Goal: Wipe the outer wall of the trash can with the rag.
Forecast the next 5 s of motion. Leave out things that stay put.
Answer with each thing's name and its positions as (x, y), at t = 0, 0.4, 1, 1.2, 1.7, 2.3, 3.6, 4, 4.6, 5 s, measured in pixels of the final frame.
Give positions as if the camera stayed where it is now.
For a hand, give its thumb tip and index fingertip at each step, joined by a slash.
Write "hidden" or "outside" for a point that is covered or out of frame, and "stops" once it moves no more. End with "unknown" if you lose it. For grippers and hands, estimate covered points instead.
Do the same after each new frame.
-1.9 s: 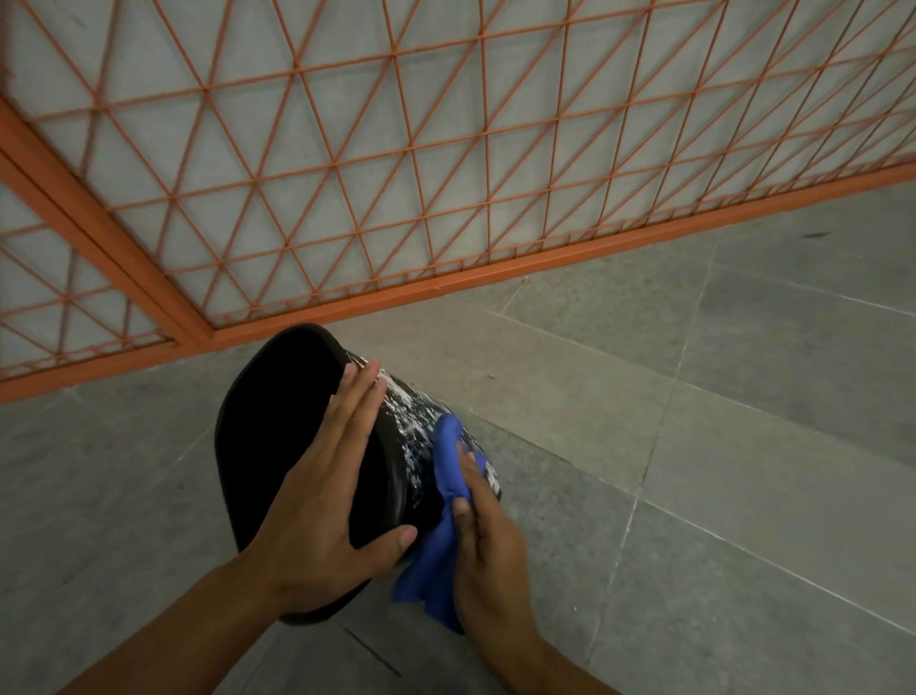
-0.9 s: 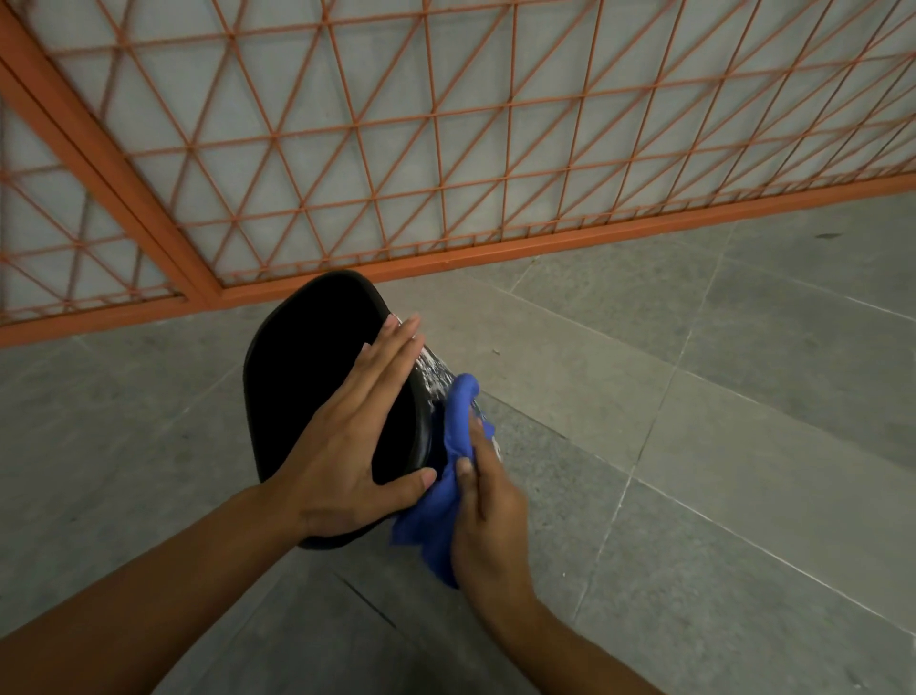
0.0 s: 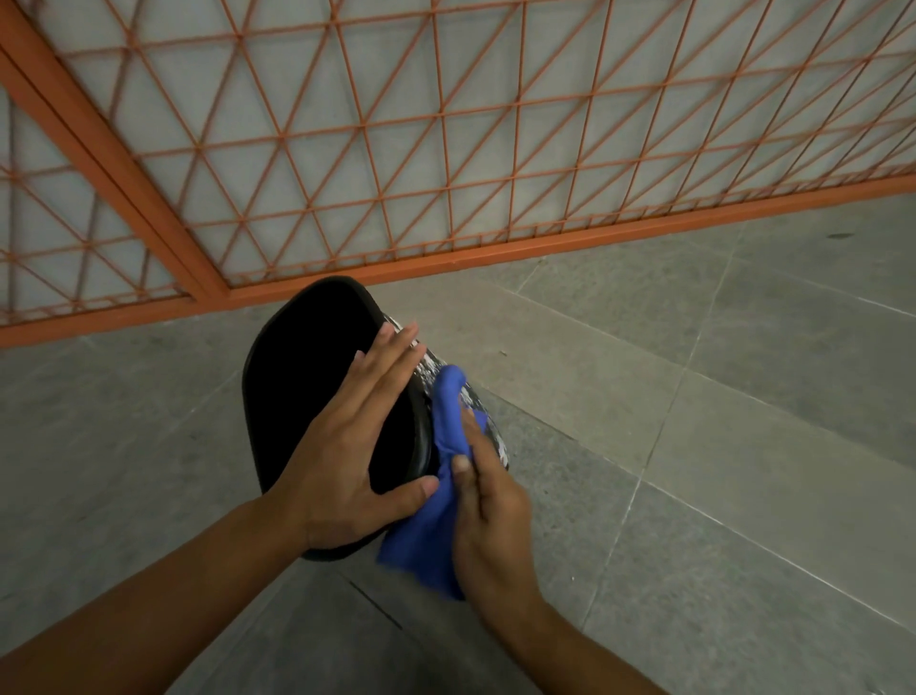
black trash can: (365, 416) (366, 414) (361, 418) (364, 417) (370, 415) (381, 417) (383, 417) (379, 415) (386, 415) (385, 411)
blue rag: (437, 487) (458, 484) (455, 489) (456, 503) (448, 484) (448, 487) (464, 493) (464, 493) (479, 494) (481, 494)
right hand: (454, 460)/(458, 408) (468, 461)/(472, 416) (477, 448)/(470, 419) (468, 471)/(459, 433) (468, 446)/(473, 405) (472, 450)/(473, 422) (490, 456)/(483, 432) (494, 456)/(488, 432) (496, 470)/(494, 432) (505, 452)/(492, 446)

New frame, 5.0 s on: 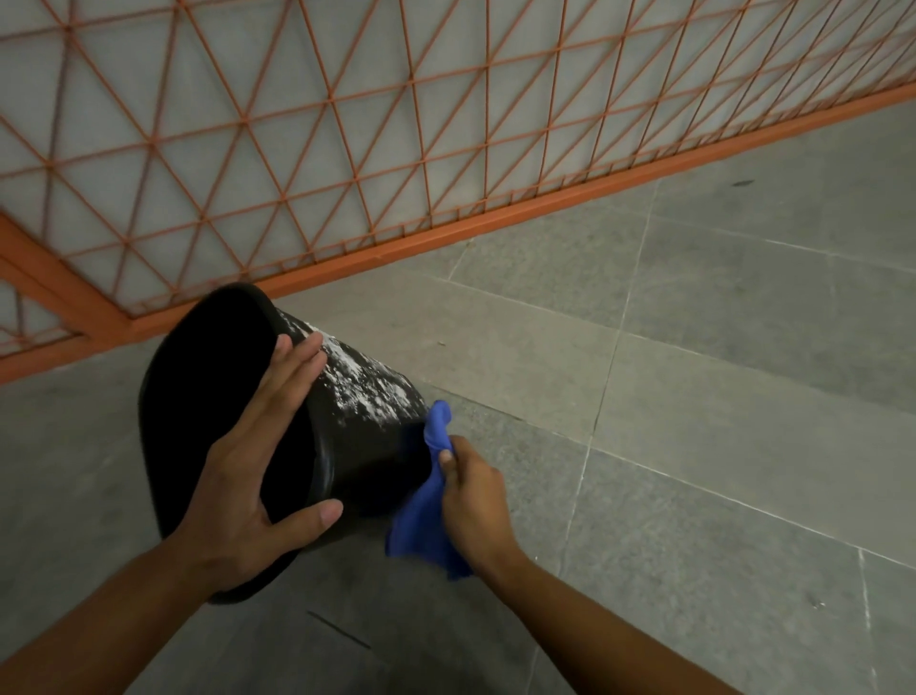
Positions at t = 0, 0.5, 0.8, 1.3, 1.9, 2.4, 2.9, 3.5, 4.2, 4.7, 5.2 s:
black trash can: (286, 437) (278, 439) (279, 435) (276, 436) (270, 434) (275, 428) stops
blue rag: (428, 496) (437, 477) (437, 480) (435, 485) (339, 484) (356, 473) (374, 485) (437, 505) (503, 487) (443, 479) (432, 499)
left hand: (362, 473)/(330, 351) (356, 477)/(323, 354) (363, 474)/(334, 349) (350, 481)/(320, 352) (345, 476)/(317, 351) (347, 474)/(316, 348) (348, 469)/(318, 343) (344, 467)/(311, 343) (325, 459)/(306, 344) (326, 462)/(303, 344) (333, 454)/(304, 342)
right hand: (447, 448)/(434, 444) (453, 439)/(441, 443) (452, 437)/(442, 449) (444, 452)/(433, 449) (347, 440)/(339, 383) (369, 435)/(364, 384) (392, 430)/(386, 393) (456, 456)/(443, 458) (508, 453)/(502, 450) (450, 465)/(448, 419) (444, 471)/(444, 424)

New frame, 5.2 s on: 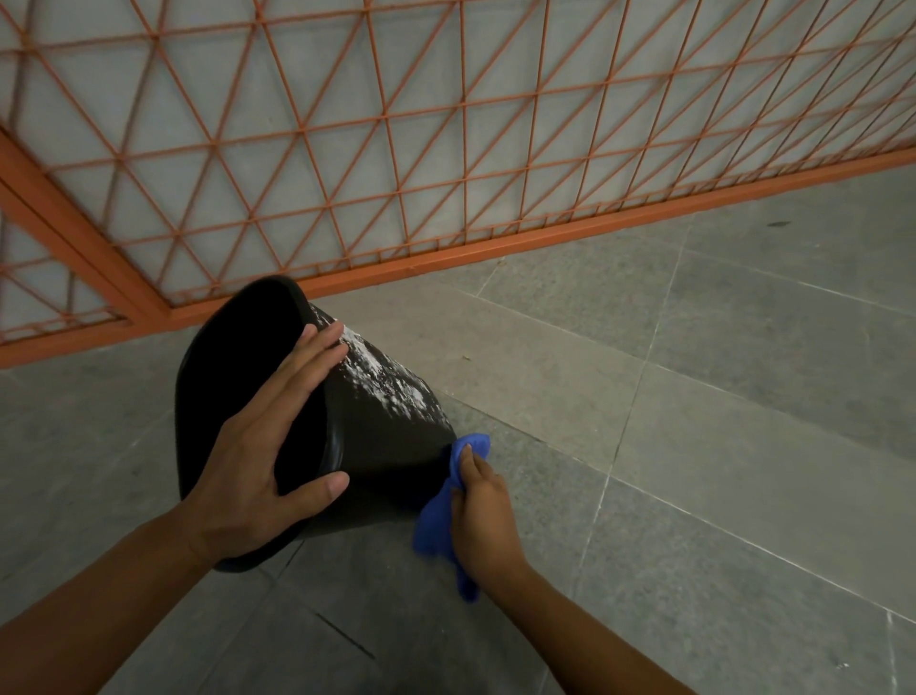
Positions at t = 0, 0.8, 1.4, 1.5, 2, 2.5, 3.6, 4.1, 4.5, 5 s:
blue rag: (449, 513) (485, 507) (363, 483) (349, 481) (346, 475) (345, 482) (376, 457) (363, 484) (354, 474) (374, 445)
left hand: (372, 459)/(349, 347) (348, 461)/(343, 354) (345, 395)/(318, 310) (342, 395)/(321, 313) (330, 384)/(318, 312) (352, 388)/(337, 315) (348, 380)/(337, 307) (338, 382)/(330, 315) (338, 378)/(328, 312) (345, 379)/(336, 311)
right hand: (464, 487)/(467, 439) (483, 469)/(481, 431) (352, 490)/(341, 419) (334, 483)/(328, 412) (348, 440)/(357, 382) (350, 432)/(355, 371) (373, 412)/(376, 365) (361, 429)/(365, 379) (358, 417)/(361, 370) (375, 396)/(374, 353)

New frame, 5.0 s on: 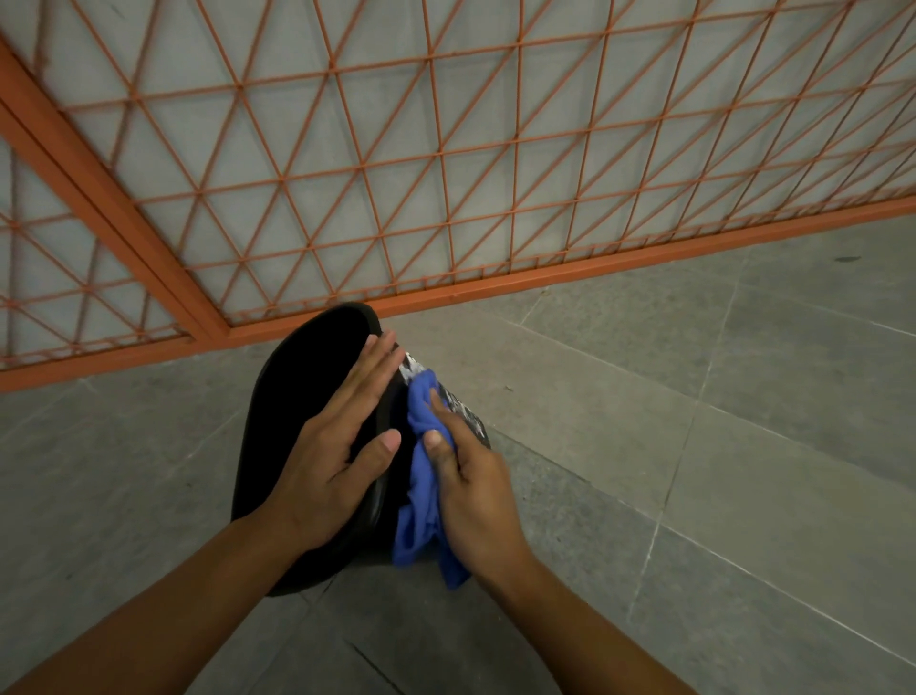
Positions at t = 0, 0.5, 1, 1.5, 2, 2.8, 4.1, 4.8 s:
blue rag: (424, 480) (420, 506) (417, 488) (428, 534) (414, 525) (436, 511) (432, 549) (447, 537)
left hand: (403, 415)/(394, 345) (410, 431)/(407, 345) (407, 414)/(393, 341) (399, 426)/(400, 346) (386, 424)/(388, 346) (386, 427)/(389, 351) (389, 416)/(388, 349) (405, 426)/(403, 351)
right hand: (427, 431)/(427, 387) (420, 447)/(423, 397) (426, 438)/(429, 392) (431, 475)/(433, 425) (430, 468)/(430, 425) (442, 455)/(445, 418) (446, 477)/(451, 438) (459, 465)/(458, 437)

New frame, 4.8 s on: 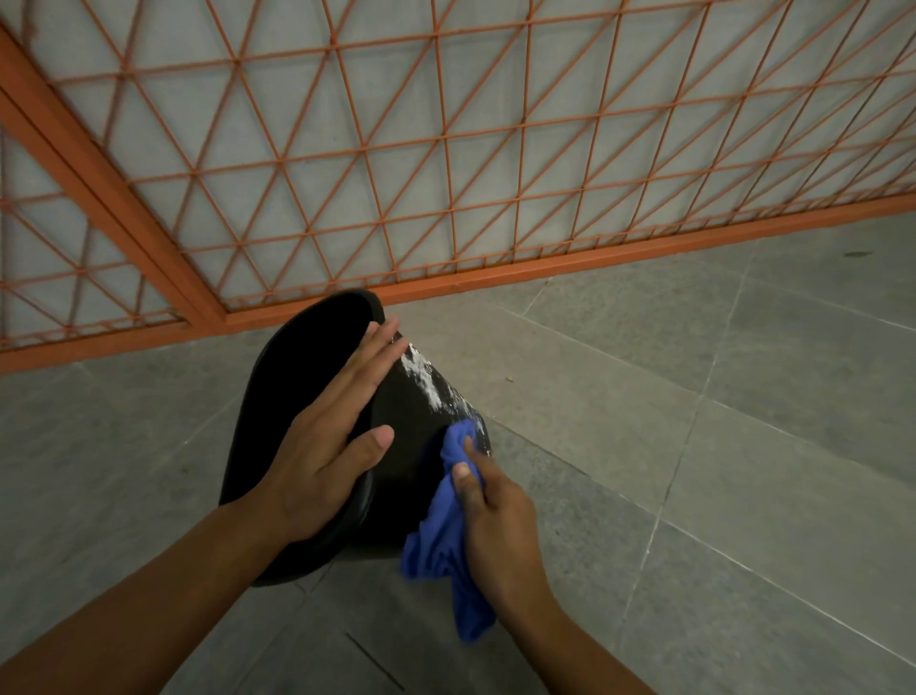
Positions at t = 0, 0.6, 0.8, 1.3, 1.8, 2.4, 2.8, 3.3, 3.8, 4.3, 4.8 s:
black trash can: (353, 440) (350, 444) (350, 445) (351, 446) (348, 441) (347, 437) (347, 440) (336, 444) (332, 441) (328, 442) (321, 444)
blue rag: (445, 530) (463, 497) (449, 516) (456, 498) (478, 519) (469, 527) (470, 525) (466, 501) (479, 517) (461, 515) (471, 501)
left hand: (403, 416)/(402, 339) (393, 412)/(391, 333) (393, 414)/(392, 336) (402, 416)/(401, 335) (392, 412)/(393, 341) (397, 408)/(398, 334) (396, 408)/(395, 331) (373, 408)/(374, 339) (362, 410)/(367, 339) (353, 408)/(361, 338) (346, 407)/(351, 337)
right hand: (458, 457)/(457, 428) (471, 432)/(472, 415) (459, 450)/(464, 422) (467, 434)/(466, 419) (487, 455)/(488, 444) (475, 465)/(476, 444) (477, 455)/(472, 441) (476, 440)/(469, 439) (485, 452)/(477, 458) (464, 443)/(460, 440) (478, 440)/(471, 458)

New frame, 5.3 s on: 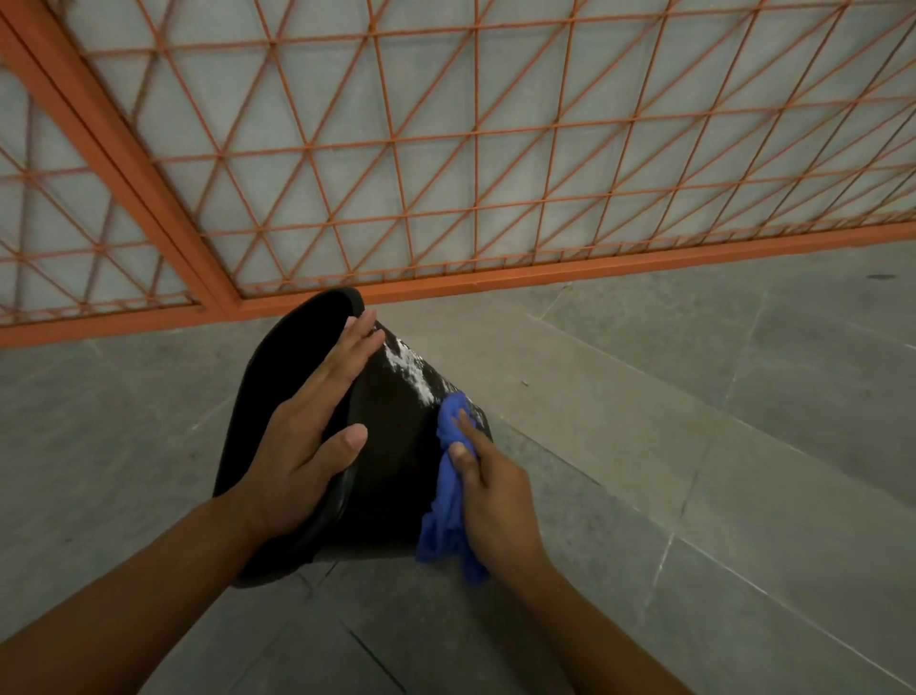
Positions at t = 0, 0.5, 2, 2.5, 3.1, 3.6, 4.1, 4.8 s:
black trash can: (348, 440) (355, 434) (359, 433) (356, 431) (373, 427) (362, 429) stops
blue rag: (449, 490) (411, 481) (415, 425) (401, 389) (426, 409) (397, 413) (420, 405) (420, 433)
left hand: (381, 406)/(382, 332) (393, 413)/(393, 331) (395, 403)/(392, 319) (389, 402)/(384, 324) (407, 352)/(401, 273) (389, 345)/(383, 275) (399, 348)/(393, 276) (398, 346)/(393, 280)
right hand: (454, 446)/(459, 406) (405, 430)/(422, 378) (412, 357)/(411, 325) (398, 329)/(394, 305) (431, 355)/(430, 319) (393, 359)/(402, 307) (424, 351)/(421, 314) (426, 376)/(424, 337)

